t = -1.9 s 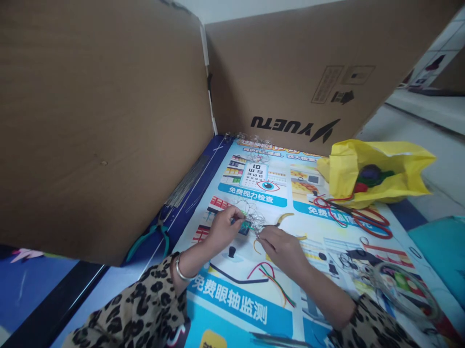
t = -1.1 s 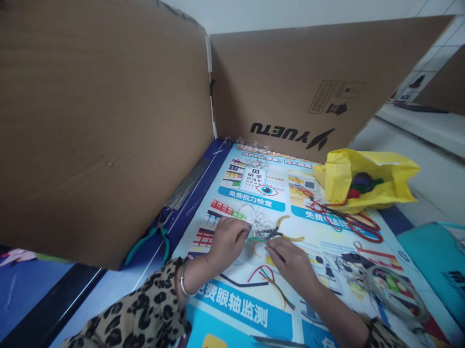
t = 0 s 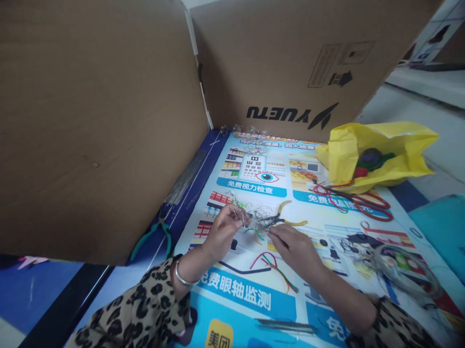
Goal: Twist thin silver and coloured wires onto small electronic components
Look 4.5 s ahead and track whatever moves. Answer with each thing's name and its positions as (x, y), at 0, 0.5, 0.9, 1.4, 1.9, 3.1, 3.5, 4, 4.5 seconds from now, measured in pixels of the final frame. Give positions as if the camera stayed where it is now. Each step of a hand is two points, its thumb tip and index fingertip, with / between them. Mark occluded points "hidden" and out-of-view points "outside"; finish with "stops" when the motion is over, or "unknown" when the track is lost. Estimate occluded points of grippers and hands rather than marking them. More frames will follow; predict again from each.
woven silver wire cluster: (262, 220) (264, 219) (263, 219) (263, 221) (263, 221) (263, 223) (262, 229) (261, 235) (260, 238)
left hand: (242, 222)/(240, 218) (245, 220)/(238, 216) (238, 218)/(237, 216) (231, 218)/(232, 217) (233, 219)/(234, 216) (227, 214)/(230, 217) (225, 211)/(230, 216) stops
right hand: (271, 234)/(266, 233) (273, 234)/(267, 233) (271, 235)/(266, 234) (271, 237)/(264, 237) (271, 238)/(264, 237) (271, 240)/(266, 239) (270, 246)/(267, 248) (269, 254)/(265, 255) (269, 256)/(265, 257)

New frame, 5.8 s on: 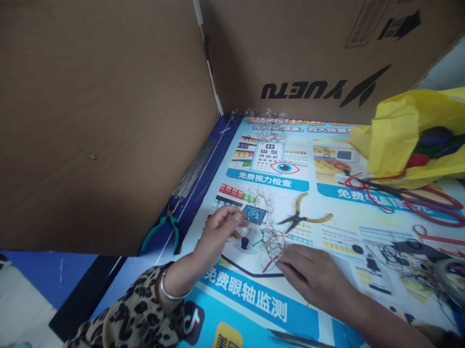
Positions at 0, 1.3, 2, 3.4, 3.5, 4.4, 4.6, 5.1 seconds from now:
looped silver wire piece: (258, 202) (254, 195) (251, 199) (248, 200) (248, 199) (258, 204) (259, 204) (263, 207)
woven silver wire cluster: (273, 242) (279, 229) (279, 223) (274, 224) (274, 225) (281, 232) (282, 232) (287, 238)
left hand: (241, 214)/(243, 217) (246, 215)/(242, 213) (251, 229)/(255, 227) (254, 239)/(269, 234) (254, 238)/(268, 233) (257, 244)/(271, 242) (260, 247)/(274, 245) (262, 251)/(279, 249)
right hand: (283, 262)/(278, 265) (286, 246)/(290, 251) (284, 242)/(289, 251) (288, 222)/(284, 210) (290, 223)/(285, 211) (305, 239)/(301, 228) (308, 241)/(304, 231) (308, 243)/(309, 236)

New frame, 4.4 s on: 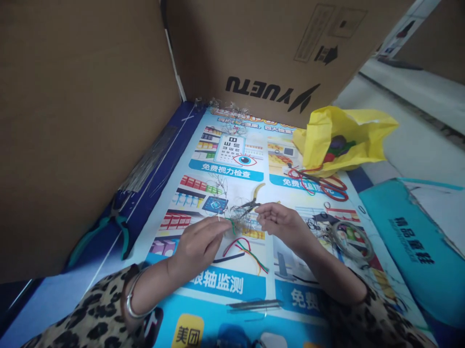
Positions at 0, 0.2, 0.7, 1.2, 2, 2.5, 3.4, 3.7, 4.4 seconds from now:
looped silver wire piece: (220, 194) (221, 194) (225, 197) stops
woven silver wire cluster: (240, 218) (241, 218) (245, 223) (246, 223) (248, 223) (250, 223) stops
left hand: (219, 232)/(232, 228) (221, 234)/(234, 231) (224, 238)/(238, 233) (224, 239)/(237, 235) (226, 241)/(239, 236) (227, 242)/(241, 238) (227, 242)/(241, 237) (226, 240)/(241, 235) (225, 238)/(240, 235)
right hand: (259, 222)/(256, 213) (261, 223)/(258, 215) (261, 224)/(262, 219) (260, 226)/(260, 220) (266, 224)/(264, 226) (267, 225)/(263, 224) (271, 222)/(267, 223) stops

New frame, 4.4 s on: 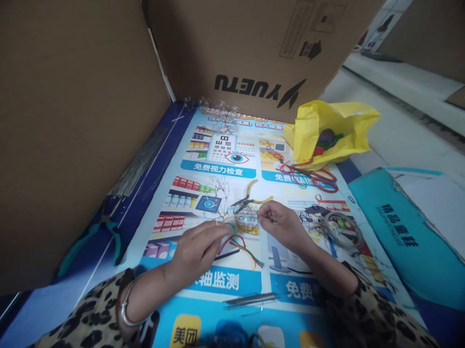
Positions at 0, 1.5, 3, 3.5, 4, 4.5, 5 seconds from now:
left hand: (217, 236)/(232, 232) (219, 238)/(232, 232) (219, 239)/(232, 233) (221, 240)/(233, 234) (220, 240)/(232, 236) (220, 241)/(235, 235) (223, 245)/(236, 238)
right hand: (261, 219)/(260, 219) (262, 217)/(262, 216) (258, 223)/(258, 219) (257, 222)/(257, 222) (259, 217)/(262, 219) (262, 208)/(266, 211) (263, 208)/(264, 205)

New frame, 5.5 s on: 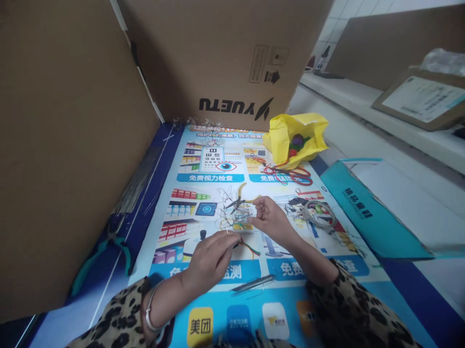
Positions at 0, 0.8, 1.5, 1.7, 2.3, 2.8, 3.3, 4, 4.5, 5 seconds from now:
looped silver wire piece: (226, 210) (228, 218) (224, 215) (224, 215) (224, 216) (222, 217) (222, 217) (220, 219) (218, 222) (218, 223)
left hand: (229, 247)/(243, 238) (238, 255)/(248, 236) (239, 250)/(243, 225) (239, 251)/(242, 226) (238, 254)/(242, 228) (238, 257)/(242, 230) (238, 259)/(242, 231) (235, 262)/(240, 234) (235, 268)/(241, 236) (236, 267)/(237, 235)
right hand: (249, 219)/(254, 205) (260, 214)/(253, 217) (257, 220)/(247, 224) (256, 220)/(248, 225) (256, 218)/(249, 223) (255, 219)/(248, 223) (254, 219)/(247, 223) (252, 216)/(249, 217) (252, 212)/(251, 211) (254, 210)/(252, 210)

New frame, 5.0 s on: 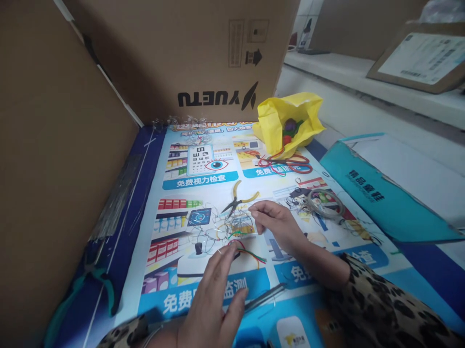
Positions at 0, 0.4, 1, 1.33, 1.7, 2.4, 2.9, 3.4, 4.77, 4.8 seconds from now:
looped silver wire piece: (211, 236) (212, 234) (213, 240) (214, 243) (214, 243) (214, 240) (214, 235) (213, 225) (212, 214) (212, 214)
left hand: (240, 286)/(235, 248) (237, 282)/(232, 244) (242, 295)/(241, 255) (246, 304)/(243, 261) (247, 307)/(244, 261) (246, 303)/(237, 253) (247, 301)/(231, 250) (235, 268)/(229, 235) (215, 226)/(221, 226) (215, 226)/(221, 226)
right hand: (252, 212)/(250, 212) (253, 213)/(250, 212) (252, 214)/(250, 211) (251, 215)/(252, 213) (250, 218)/(251, 210) (244, 220)/(248, 219) (244, 214)/(250, 214) (244, 218)/(248, 219) (245, 218)/(230, 215) (246, 218)/(228, 214)

